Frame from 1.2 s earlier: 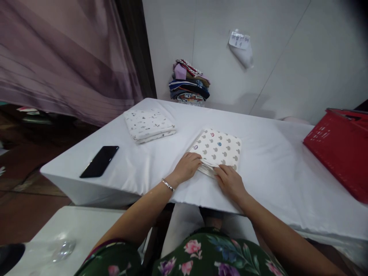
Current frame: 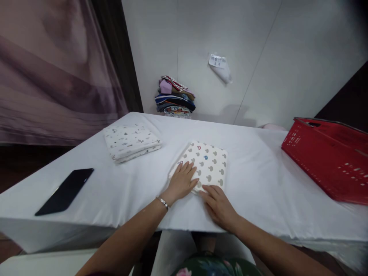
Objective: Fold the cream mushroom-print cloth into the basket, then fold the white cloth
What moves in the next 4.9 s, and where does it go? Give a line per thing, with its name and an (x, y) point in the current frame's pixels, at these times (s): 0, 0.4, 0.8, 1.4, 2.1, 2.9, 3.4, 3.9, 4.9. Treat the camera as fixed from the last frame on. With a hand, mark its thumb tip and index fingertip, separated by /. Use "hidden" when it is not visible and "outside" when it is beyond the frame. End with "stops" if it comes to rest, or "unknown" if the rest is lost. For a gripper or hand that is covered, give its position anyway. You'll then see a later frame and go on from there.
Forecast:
left hand: (198, 179)/(198, 168) (197, 179)/(197, 168) (197, 174)/(196, 165) (195, 166)/(190, 156) (196, 166)/(190, 156) (192, 154)/(185, 149) (183, 147)/(179, 146) (195, 184)/(191, 189) (195, 182)/(191, 190)
right hand: (209, 201)/(199, 191) (214, 161)/(215, 153) (214, 161)/(217, 153) (197, 154)/(199, 147) (213, 150)/(213, 149) (224, 159)/(224, 160) (227, 157)/(225, 160) (227, 159)/(227, 153) (203, 182)/(199, 172)

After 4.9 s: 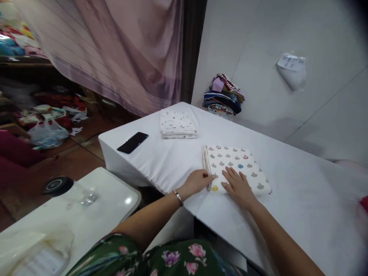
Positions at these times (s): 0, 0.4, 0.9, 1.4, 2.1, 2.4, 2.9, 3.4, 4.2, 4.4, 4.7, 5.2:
cream mushroom-print cloth: (235, 169) (234, 170) (233, 170) (234, 170) (232, 169) (231, 169) (231, 169) (223, 160) (226, 160) (226, 161) stops
left hand: (216, 178)/(209, 184) (215, 178)/(209, 185) (214, 177)/(208, 184) (218, 156)/(215, 155) (214, 156)/(208, 147) (213, 153)/(205, 149) (216, 151)/(208, 146) (212, 140)/(205, 132) (223, 163)/(221, 154) (221, 162)/(219, 155) (202, 154)/(197, 154) (201, 155)/(193, 161)
right hand: (224, 183)/(222, 173) (214, 161)/(214, 152) (206, 158)/(207, 150) (217, 151)/(215, 146) (252, 165)/(254, 162) (257, 171)/(256, 175) (259, 171)/(255, 174) (247, 173)/(252, 170) (251, 178)/(254, 174) (250, 179)/(253, 174) (249, 181)/(248, 178) (244, 185)/(246, 185)

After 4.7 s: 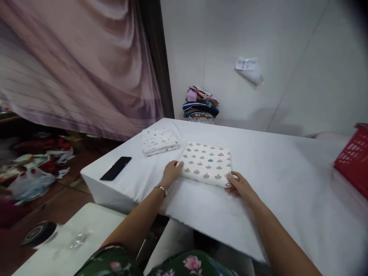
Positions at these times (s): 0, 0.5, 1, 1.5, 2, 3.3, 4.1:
left hand: (182, 162)/(180, 163) (182, 163)/(177, 171) (181, 163)/(179, 169) (181, 159)/(178, 166) (183, 157)/(179, 163) (183, 152)/(184, 157) (182, 152)/(183, 157)
right hand: (227, 175)/(230, 173) (224, 180)/(228, 180) (223, 180)/(227, 184) (221, 172)/(226, 167) (211, 176)/(214, 167) (198, 151)/(202, 145) (188, 149)/(188, 145)

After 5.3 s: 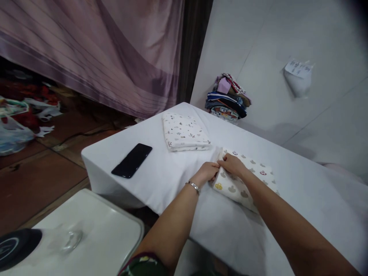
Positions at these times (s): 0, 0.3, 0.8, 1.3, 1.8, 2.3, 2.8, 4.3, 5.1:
left hand: (218, 171)/(222, 172) (217, 170)/(218, 171) (223, 170)/(218, 176) (225, 170)/(220, 175) (219, 171)/(219, 174) (221, 169)/(222, 173) (219, 169)/(216, 168) stops

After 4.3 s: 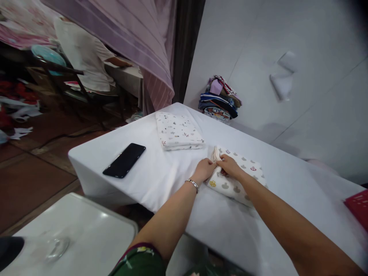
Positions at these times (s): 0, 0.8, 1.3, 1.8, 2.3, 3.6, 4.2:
left hand: (215, 165)/(213, 167) (212, 165)/(212, 165) (213, 165)/(211, 165) (211, 164)/(208, 163) (213, 160)/(209, 162) (215, 167)/(208, 159) (215, 166)/(208, 158)
right hand: (217, 163)/(218, 161) (219, 162)/(217, 161) (218, 166)/(215, 161) (217, 171)/(214, 162) (215, 163)/(215, 152) (246, 166)/(247, 158) (267, 195)/(268, 187)

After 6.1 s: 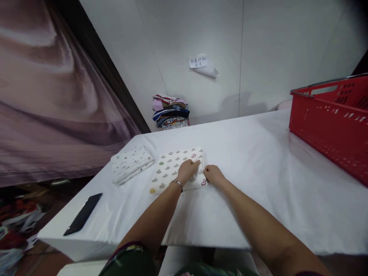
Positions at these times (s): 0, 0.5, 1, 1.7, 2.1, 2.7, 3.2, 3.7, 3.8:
cream mushroom-print cloth: (178, 169) (179, 170) (182, 171) (180, 171) (181, 171) (182, 172) (180, 176) stops
left hand: (199, 161)/(195, 168) (194, 170)/(192, 164) (161, 174)/(160, 171) (154, 180)/(154, 188) (156, 178)/(156, 184) (160, 169)/(158, 175) (161, 173)/(158, 178) (160, 167)/(160, 173) (160, 168)/(161, 173)
right hand: (206, 172)/(204, 176) (206, 172)/(205, 176) (207, 173)/(205, 177) (207, 175)/(205, 177) (200, 173)/(203, 178) (200, 173)/(204, 180) (199, 179)/(202, 180) stops

